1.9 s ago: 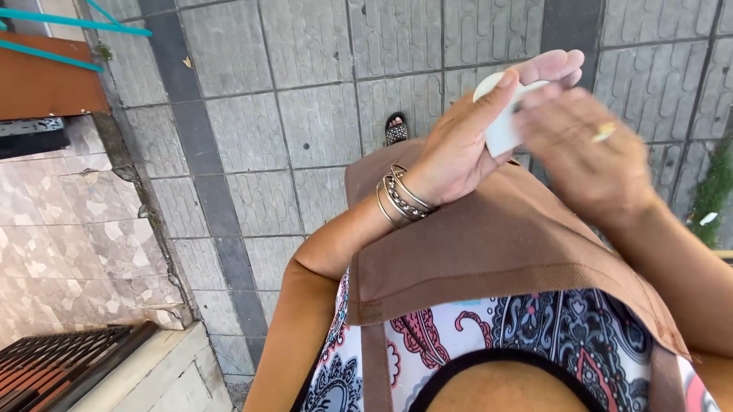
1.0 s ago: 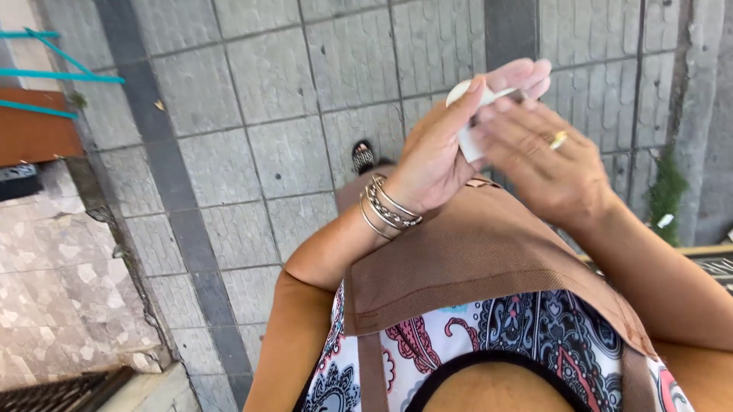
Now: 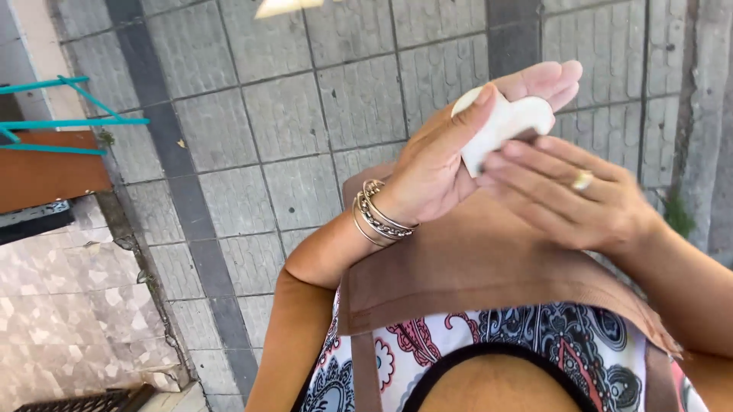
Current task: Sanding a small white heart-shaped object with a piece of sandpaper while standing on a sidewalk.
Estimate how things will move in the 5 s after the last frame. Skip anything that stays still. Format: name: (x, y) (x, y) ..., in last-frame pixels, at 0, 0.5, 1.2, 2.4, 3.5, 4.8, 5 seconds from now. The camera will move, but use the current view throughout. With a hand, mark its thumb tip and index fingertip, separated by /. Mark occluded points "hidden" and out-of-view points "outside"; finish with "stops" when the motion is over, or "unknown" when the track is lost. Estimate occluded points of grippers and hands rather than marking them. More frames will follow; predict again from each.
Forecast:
white heart-shaped piece: (500, 127) (524, 59) outside outside outside outside outside
brown sandpaper piece: (521, 141) (534, 80) hidden hidden outside outside outside
left hand: (491, 90)/(561, 71) (514, 31)/(592, 1) outside outside outside outside outside
right hand: (508, 176)/(489, 171) (533, 140)/(509, 125) (656, 26)/(627, 28) outside outside outside outside

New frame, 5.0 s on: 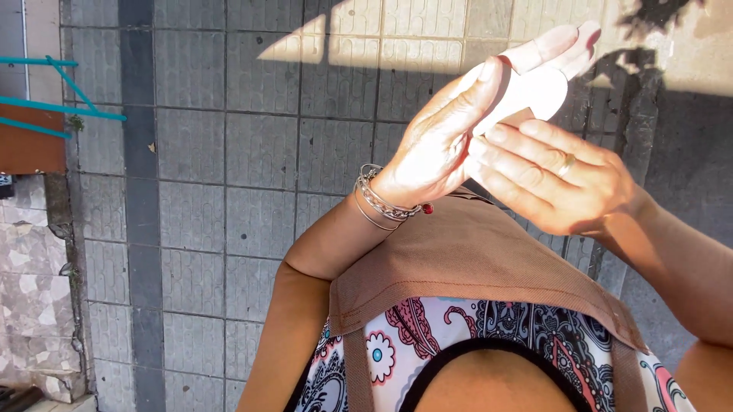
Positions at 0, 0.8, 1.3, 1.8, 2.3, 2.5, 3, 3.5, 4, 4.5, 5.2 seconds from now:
white heart-shaped piece: (519, 97) (523, 114) (565, 148) (569, 138) (570, 144) (580, 152) (576, 137) (561, 121) (552, 116) (544, 135) (548, 117)
brown sandpaper piece: (515, 121) (732, 70) (620, 162) (577, 191) (595, 148) (599, 125) (708, 110) (579, 136) (552, 137) (607, 93) (558, 138)
left hand: (520, 75)/(595, 46) (498, 91)/(580, 35) (534, 148)/(643, 67) (539, 140)/(552, 117) (550, 147)/(554, 131) (554, 155)/(558, 140) (545, 144)/(580, 117) (520, 132)/(537, 121) (516, 122)/(518, 139) (519, 125)/(534, 119) (521, 120)/(529, 126)
right hand: (497, 165)/(486, 156) (724, 123)/(719, 83) (645, 172)/(613, 151) (555, 163)/(561, 143) (528, 163)/(579, 122) (532, 158)/(587, 112) (696, 160)/(697, 137) (541, 161)/(543, 171) (526, 174)/(525, 175) (582, 138)/(548, 143) (541, 168)/(523, 170)

